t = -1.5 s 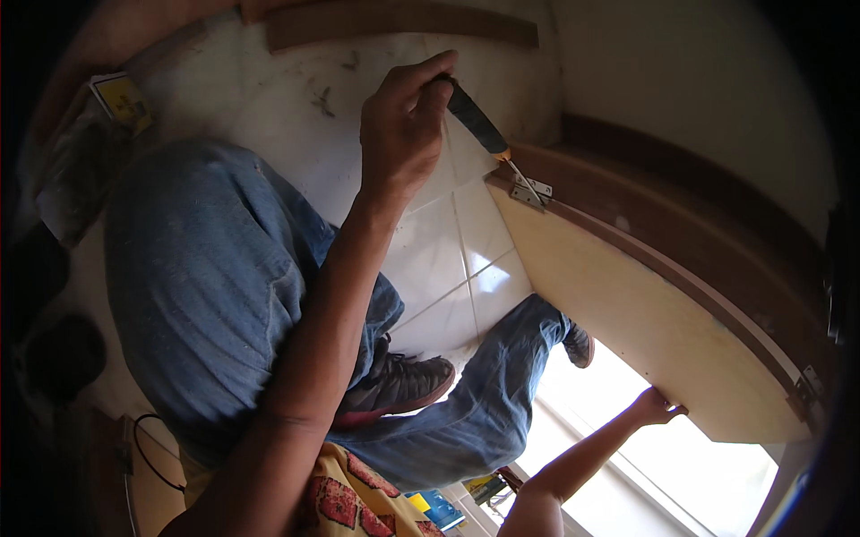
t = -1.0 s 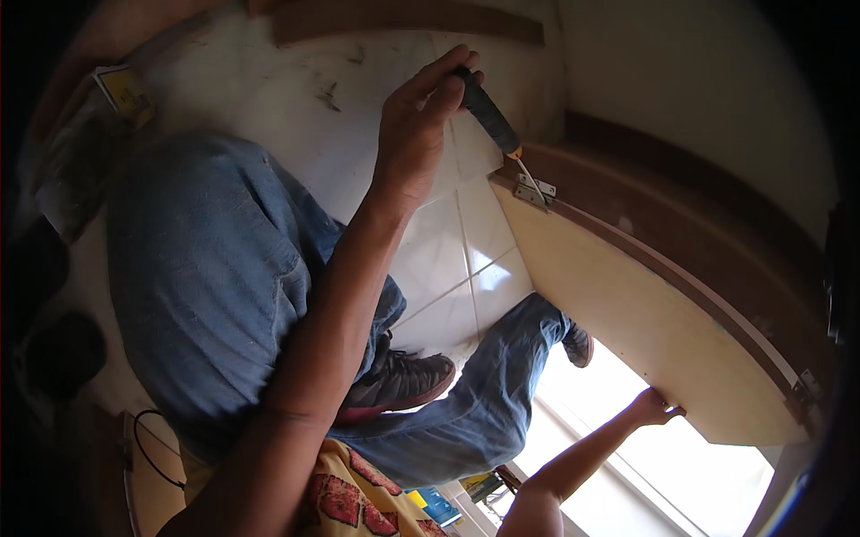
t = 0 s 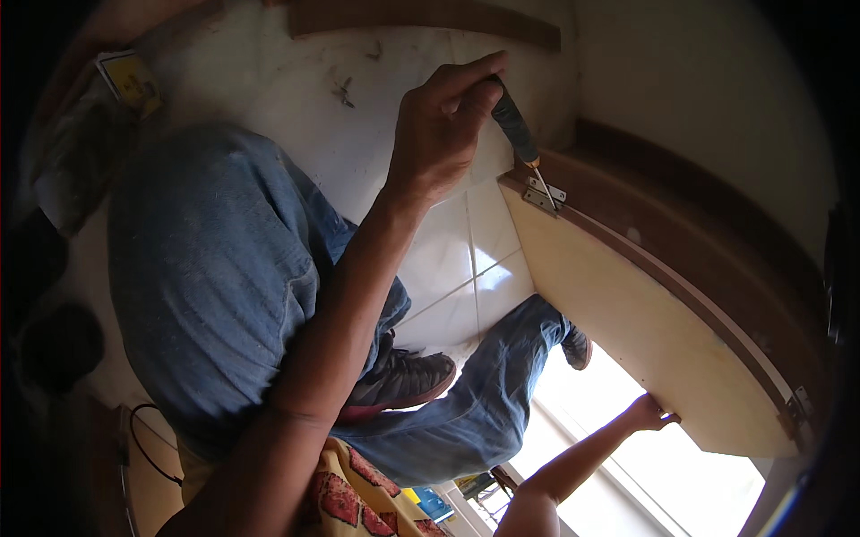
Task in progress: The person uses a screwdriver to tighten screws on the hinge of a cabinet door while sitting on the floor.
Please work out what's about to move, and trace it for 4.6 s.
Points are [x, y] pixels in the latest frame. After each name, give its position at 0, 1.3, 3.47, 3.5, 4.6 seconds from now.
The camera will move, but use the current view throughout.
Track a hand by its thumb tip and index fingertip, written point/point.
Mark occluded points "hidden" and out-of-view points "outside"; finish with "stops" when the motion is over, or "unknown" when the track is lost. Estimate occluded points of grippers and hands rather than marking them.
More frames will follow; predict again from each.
black and orange screwdriver: [523, 142] [510, 135] [397, 32] [394, 31] [481, 233]
light wooden cabinet door: [648, 322] [635, 314] [578, 266] [577, 266] [617, 303]
left hand: [506, 88]/[503, 59] [483, 81]/[480, 66] [383, 39]/[383, 28] [378, 41]/[380, 31] [527, 172]/[516, 167]
right hand: [681, 411]/[680, 396] [632, 355]/[626, 335] [625, 340]/[622, 328] [624, 339]/[622, 328] [629, 351]/[625, 333]

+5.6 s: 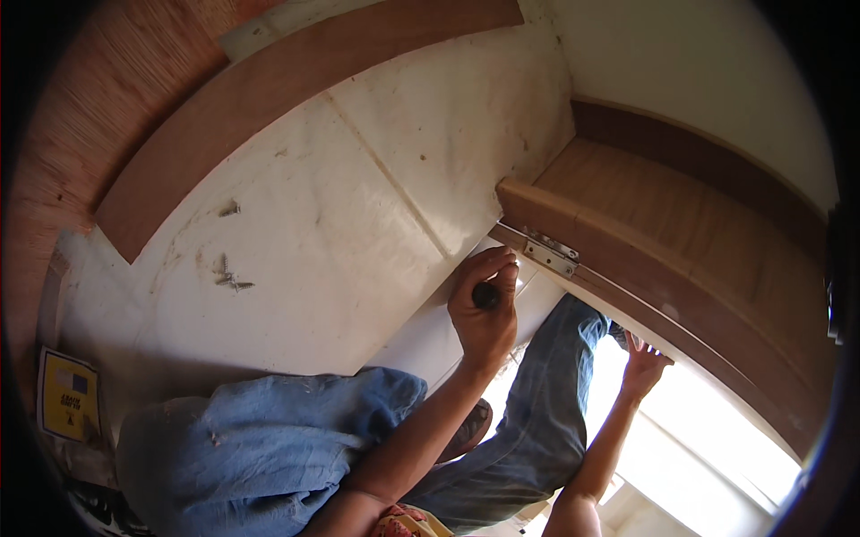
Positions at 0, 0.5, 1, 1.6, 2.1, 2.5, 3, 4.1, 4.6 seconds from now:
black and orange screwdriver: [485, 295] [490, 275] [486, 268] [491, 264] [487, 271] stops
left hand: [511, 264]/[508, 256] [523, 251]/[519, 244] [521, 245]/[518, 242] [531, 246]/[526, 240] [523, 250]/[517, 239] [520, 254]/[512, 246] [517, 251]/[513, 246] [517, 250]/[512, 242] [515, 251]/[507, 235]

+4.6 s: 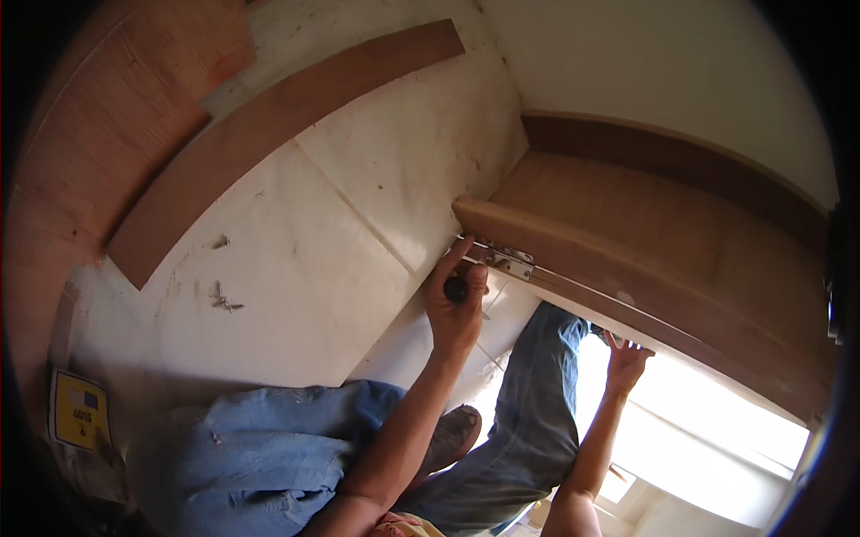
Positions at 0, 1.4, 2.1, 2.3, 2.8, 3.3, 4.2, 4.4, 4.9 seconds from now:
black and orange screwdriver: [456, 289] [394, 238] [399, 238] [396, 230] [398, 234] [399, 234] [391, 226] [385, 233] [387, 232]
light wooden cabinet door: [634, 328] [633, 325] [635, 325] [635, 324] [638, 325] [637, 327] [646, 326] [648, 325] [653, 323]
small metal screw: hidden [486, 257] [480, 257] [479, 256] [474, 254] [470, 253] [449, 256] [438, 259] [436, 261]
left hand: [485, 264]/[477, 249] [342, 232]/[294, 191] [355, 251]/[300, 189] [351, 224]/[305, 181] [347, 225]/[320, 178] [336, 234]/[316, 183] [351, 222]/[338, 168] [359, 227]/[337, 173] [356, 229]/[343, 182]

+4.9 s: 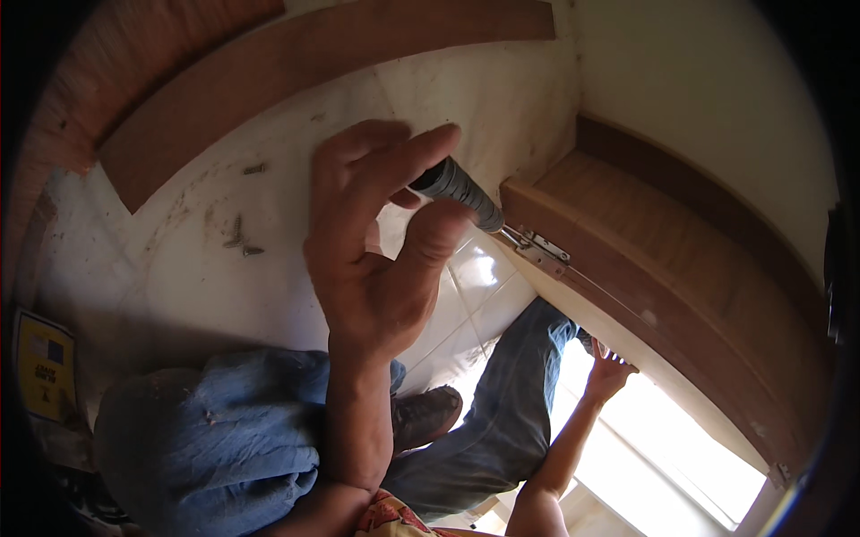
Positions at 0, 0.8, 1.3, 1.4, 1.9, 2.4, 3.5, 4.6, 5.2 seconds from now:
black and orange screwdriver: [470, 201] [477, 205] [484, 202] [485, 212] [482, 203] [476, 209] [458, 219] hidden [424, 163]
light wooden cabinet door: [637, 342] [633, 359] [630, 360] [631, 360] [632, 360] [631, 360] [648, 318] [596, 270] [578, 265]
small metal screw: [520, 247] [545, 239] [550, 239] [551, 239] [553, 239] [547, 247] [528, 274] hidden [493, 210]
left hand: [432, 188]/[433, 131] [434, 190]/[415, 130] [430, 183]/[418, 130] [429, 199]/[412, 136] [436, 189]/[423, 129] [429, 183]/[409, 127] [423, 166]/[384, 128] [395, 82]/[360, 109] [421, 136]/[398, 124]
right hand: [643, 367]/[640, 341] [639, 367]/[637, 341] [637, 367]/[636, 340] [638, 367]/[636, 340] [639, 365]/[637, 340] [640, 367]/[637, 343] [643, 357]/[641, 335] [642, 339]/[643, 323] [639, 335]/[638, 317]

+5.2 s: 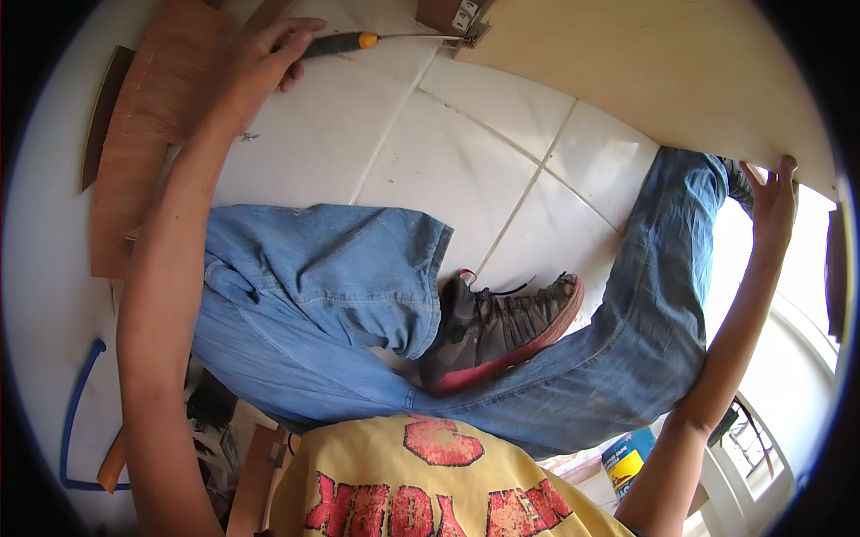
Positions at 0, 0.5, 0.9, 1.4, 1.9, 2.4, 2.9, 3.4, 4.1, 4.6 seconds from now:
black and orange screwdriver: [356, 42] [355, 50] [356, 36] [356, 49] [474, 308] [722, 235] [709, 250] [720, 254] [693, 274] outside
light wooden cabinet door: [658, 74] [646, 77] [651, 64] [649, 61] [684, 66] stops
left hand: [313, 29]/[322, 36] [339, 51]/[333, 57] [328, 18]/[339, 40] [345, 69]/[346, 40] [472, 332]/[480, 288] [231, 103]/[229, 98] [250, 110]/[250, 105] [240, 76]/[237, 71] [245, 68]/[236, 71] [426, 15]/[436, 11]
right hand: [790, 157]/[781, 137] [787, 165]/[784, 146] [785, 160]/[776, 142] [786, 152]/[782, 143] [494, 349]/[493, 288] [687, 267]/[704, 244] [681, 280]/[691, 260] [701, 289]/[694, 254] [687, 290]/[689, 246] unknown

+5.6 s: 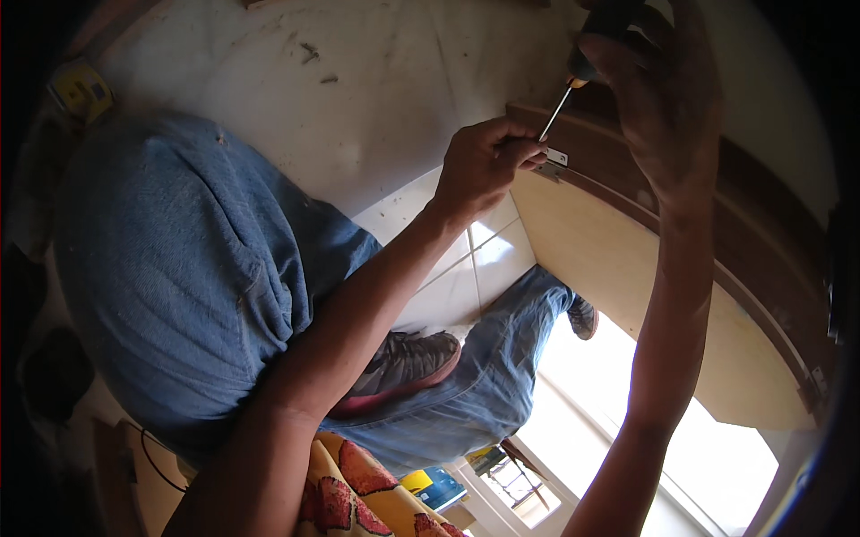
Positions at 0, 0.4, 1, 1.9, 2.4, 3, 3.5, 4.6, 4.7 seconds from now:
black and orange screwdriver: [586, 60] [493, 50] [472, 62] [475, 64] [490, 58] [475, 70] [481, 89] stops
small metal screw: [540, 142] [535, 155] [537, 163] [536, 162] [536, 160] [538, 164] [540, 167] [548, 172] [548, 172]
left hand: [536, 144]/[540, 142] [533, 160]/[526, 159] [537, 162]/[535, 158] [536, 157]/[536, 150] [539, 157]/[541, 151] [454, 30]/[453, 15] [438, 32]/[440, 18] [436, 23]/[428, 14] [446, 22]/[434, 12]
right hand: [585, 37]/outside [447, 21]/outside [460, 74]/[441, 25] [466, 78]/[449, 28] [477, 72]/[466, 21] [469, 73]/[468, 22] [566, 324]/[572, 312] [586, 292]/[593, 285] [586, 292]/[592, 286]

